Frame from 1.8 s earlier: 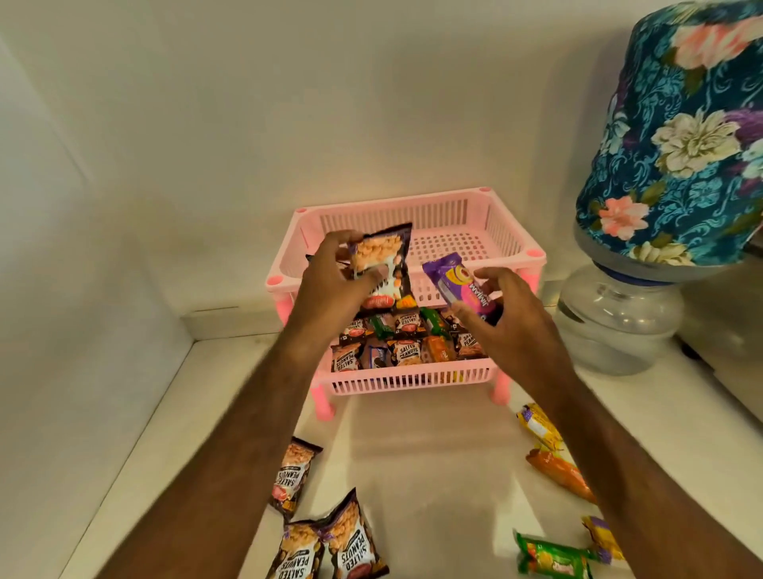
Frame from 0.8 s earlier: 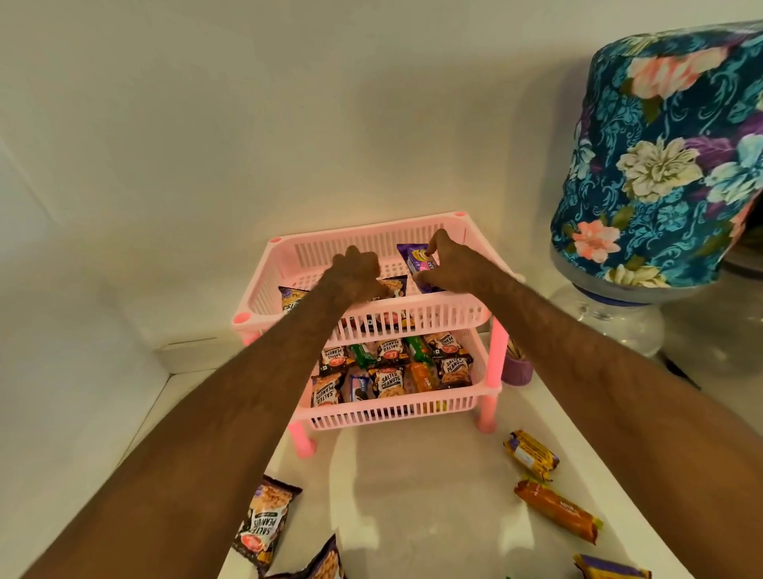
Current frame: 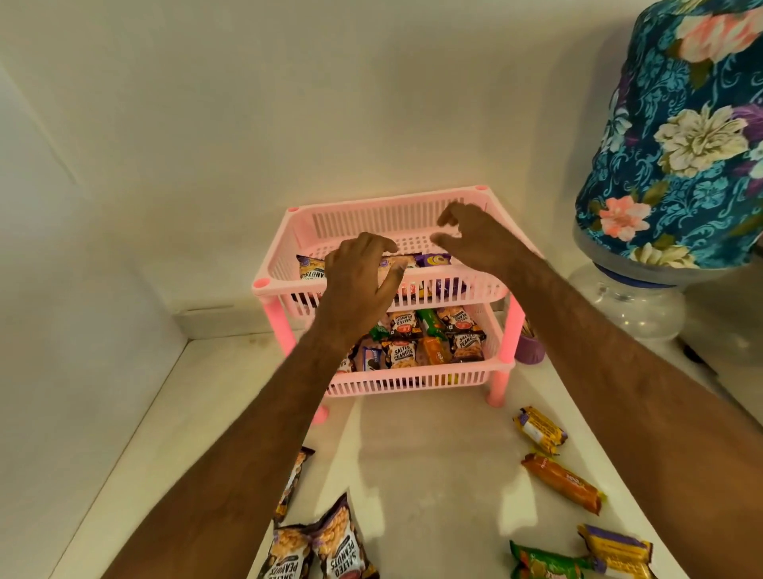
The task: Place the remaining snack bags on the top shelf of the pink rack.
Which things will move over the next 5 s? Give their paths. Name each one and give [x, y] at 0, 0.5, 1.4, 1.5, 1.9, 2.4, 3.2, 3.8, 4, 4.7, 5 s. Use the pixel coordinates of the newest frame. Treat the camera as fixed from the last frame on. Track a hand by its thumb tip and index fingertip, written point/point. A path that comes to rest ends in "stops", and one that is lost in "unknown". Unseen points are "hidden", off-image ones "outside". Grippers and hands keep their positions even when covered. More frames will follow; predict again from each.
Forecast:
salted peanuts bag: [342, 543] [342, 543] [341, 563] [342, 559] [347, 513] [326, 306] [336, 237] [340, 244] [338, 243] stops
dark green snack pack: hidden outside outside outside [404, 514] [419, 316] [398, 215] [372, 233] [371, 241] stops
left hand: [399, 262]/[395, 254] [362, 437]/[356, 420] [348, 560]/[335, 522] [345, 546]/[336, 515] [346, 485]/[340, 466] [322, 314]/[302, 286] [329, 231]/[334, 211] [324, 244]/[335, 232] [324, 238]/[335, 228] [317, 274]/[312, 255] [311, 356]/[301, 328]
right hand: [433, 236]/[439, 228] [416, 403]/[422, 390] outside outside/[384, 578] [402, 507]/[404, 484] [420, 311]/[416, 298] [396, 206]/[407, 206] [373, 222]/[392, 206] [368, 231]/[389, 211] [365, 232]/[379, 234] [404, 306]/[420, 319]

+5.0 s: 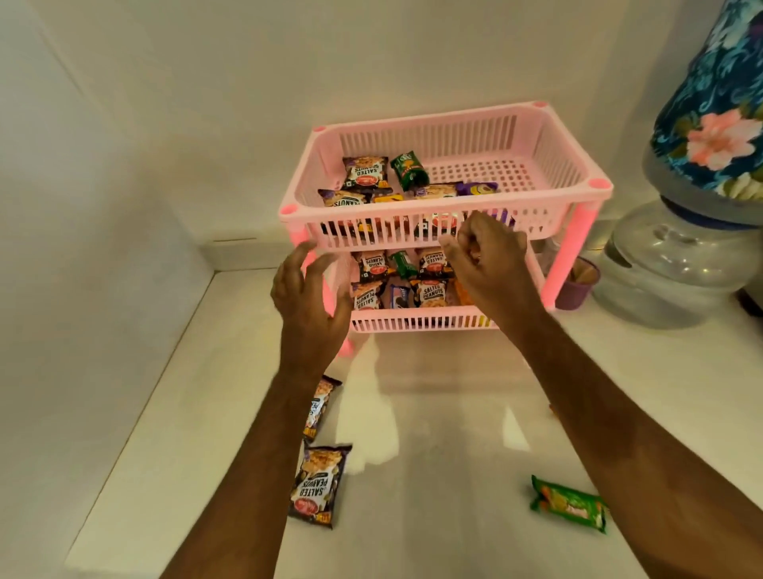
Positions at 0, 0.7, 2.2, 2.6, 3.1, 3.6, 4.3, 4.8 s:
salted peanuts bag: [317, 484] [334, 488] [512, 263] [482, 128] [458, 147] [461, 161] [446, 166] [446, 166]
bright green snack pack: [569, 503] [569, 503] [577, 237] [555, 125] [508, 139] [495, 161] [490, 166] [490, 166]
left hand: [343, 291]/[332, 260] [350, 463]/[314, 439] [502, 240]/[479, 208] [484, 102]/[462, 89] [465, 133]/[444, 132] [459, 167]/[446, 160] [395, 176]/[391, 155] [308, 377]/[288, 369]
right hand: [447, 239]/[465, 254] [503, 446]/[512, 433] [552, 210]/[535, 210] [539, 102]/[533, 130] [491, 147]/[496, 146] [479, 167]/[496, 146] [509, 101]/[510, 110] [443, 258]/[443, 263]

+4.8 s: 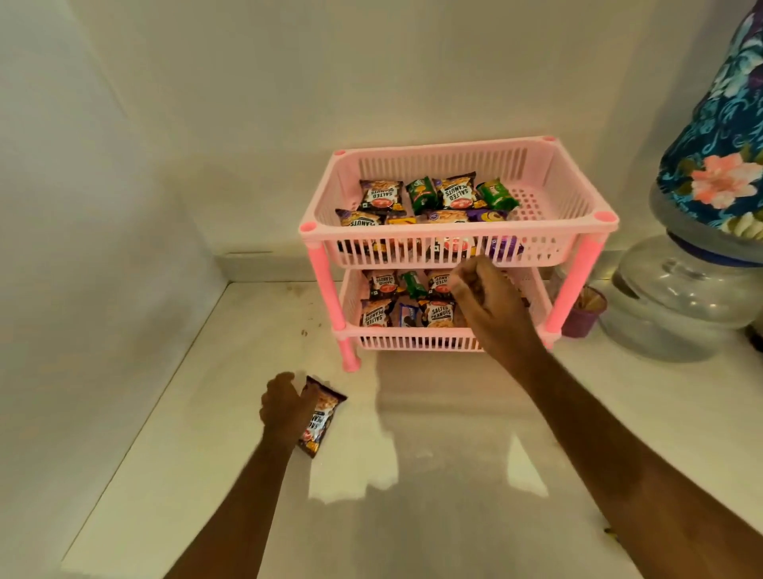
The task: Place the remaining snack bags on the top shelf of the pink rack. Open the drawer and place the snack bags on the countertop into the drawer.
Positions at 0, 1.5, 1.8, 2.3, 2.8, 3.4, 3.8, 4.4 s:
salted peanuts bag: [317, 415] [510, 293] [564, 168] [536, 199] [520, 211] [531, 215] stops
left hand: [314, 389]/[294, 380] [513, 304]/[489, 275] [489, 243]/[472, 207] [469, 277]/[458, 217] [473, 276]/[456, 219] [466, 281]/[454, 220] [455, 315]/[454, 264] [489, 436]/[490, 386]
right hand: [453, 278]/[452, 284] [495, 324]/[518, 253] [547, 212]/[566, 141] [549, 216]/[535, 183] [528, 226]/[529, 228] [537, 168]/[538, 161] [564, 254]/[573, 262] [541, 451]/[559, 429]

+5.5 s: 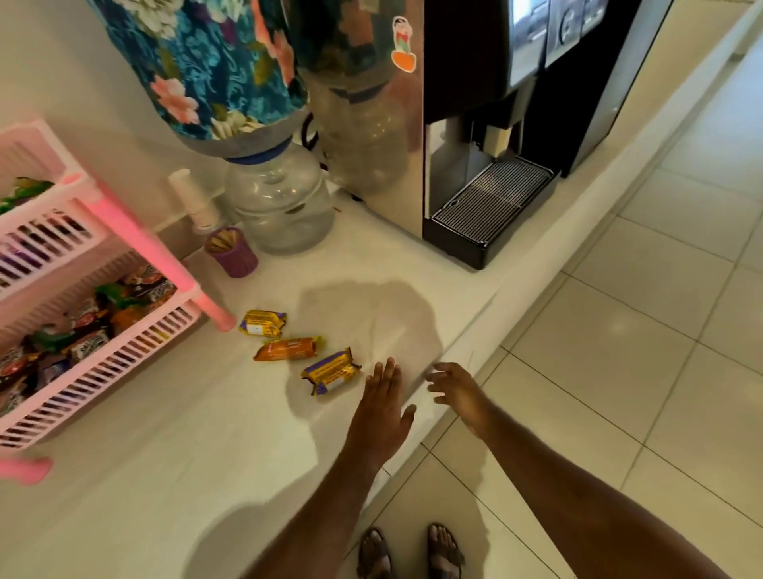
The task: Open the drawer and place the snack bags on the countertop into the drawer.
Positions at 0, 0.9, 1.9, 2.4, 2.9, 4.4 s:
orange snack pack: [287, 349] [287, 349] [287, 349] [298, 349] [301, 360] [451, 409]
yellow and purple snack pack: [330, 371] [330, 371] [330, 371] [327, 375] [338, 376] [464, 389]
white drawer: [427, 392] [454, 397] [477, 425] stops
left hand: [412, 403]/[396, 363] [402, 403]/[396, 371] [381, 391]/[386, 366] [285, 367]/[288, 335] [290, 374]/[289, 357] [456, 408]/[440, 410]
right hand: [436, 383]/[433, 373] [475, 395]/[466, 413] [524, 412]/[554, 404] [342, 399]/[332, 345] [345, 389]/[344, 358] [464, 397]/[474, 387]

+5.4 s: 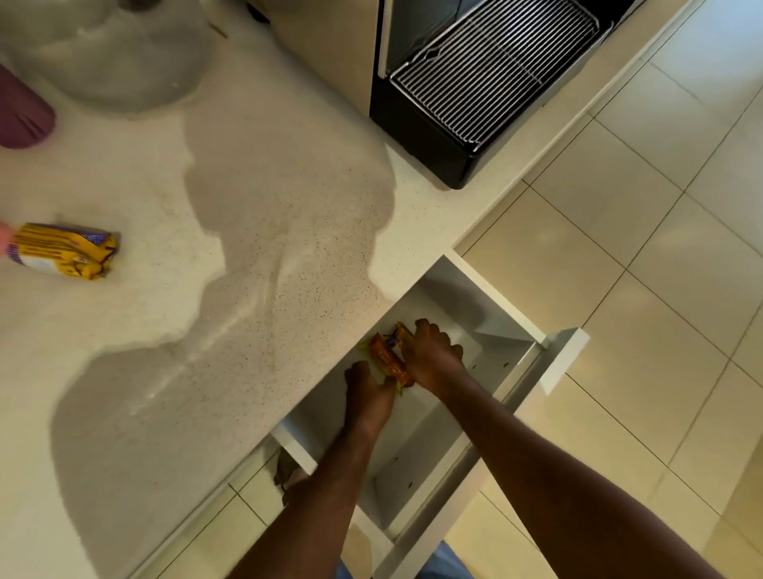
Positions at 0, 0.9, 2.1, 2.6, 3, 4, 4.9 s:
orange snack pack: [389, 361] hidden hidden [380, 390] stops
yellow and purple snack pack: [402, 340] hidden hidden [398, 373] stops
yellow and purple snack pack: [63, 251] [63, 251] [217, 342] [406, 385] [431, 339] [419, 340] [469, 478]
white drawer: [420, 406] [420, 406] [420, 406] [420, 406] [420, 406] [420, 406] [436, 421]
left hand: [399, 377]/[376, 356] [113, 359]/[60, 324] [103, 364]/[60, 319] [272, 321]/[244, 278] [283, 314]/[251, 269] [282, 314]/[250, 270] [355, 422]/[308, 363]
right hand: [393, 343]/[414, 332] [129, 296]/[143, 259] [244, 352]/[272, 291] [391, 385]/[422, 359] [428, 349]/[449, 329] [437, 338]/[442, 314] [546, 404]/[537, 385]

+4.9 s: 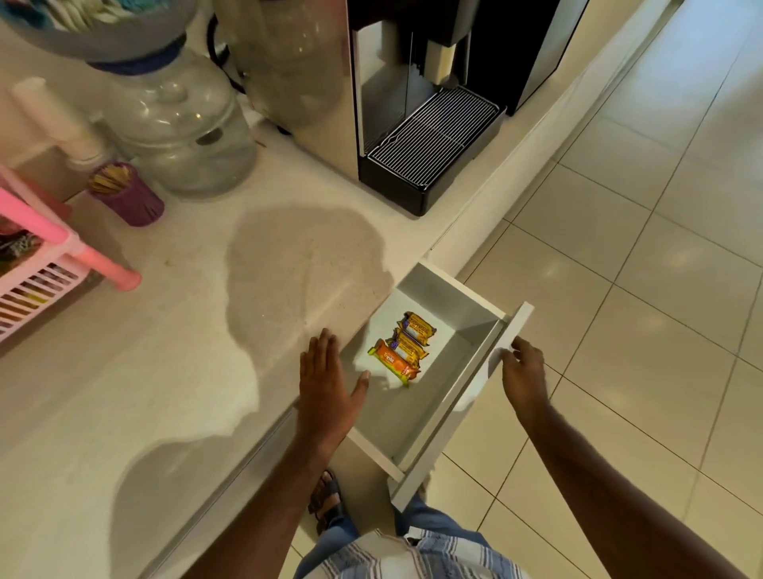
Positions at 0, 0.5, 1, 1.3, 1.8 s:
white drawer: [427, 376] [416, 363] [390, 338] [377, 327] [371, 337]
left hand: [366, 373]/[331, 336] [374, 378]/[327, 337] [373, 397]/[321, 345] [337, 400]/[313, 350] [311, 396]/[308, 353]
right hand: [504, 353]/[499, 344] [487, 336]/[470, 324] [441, 306]/[433, 301] [419, 290]/[411, 288] [407, 261]/[401, 265]

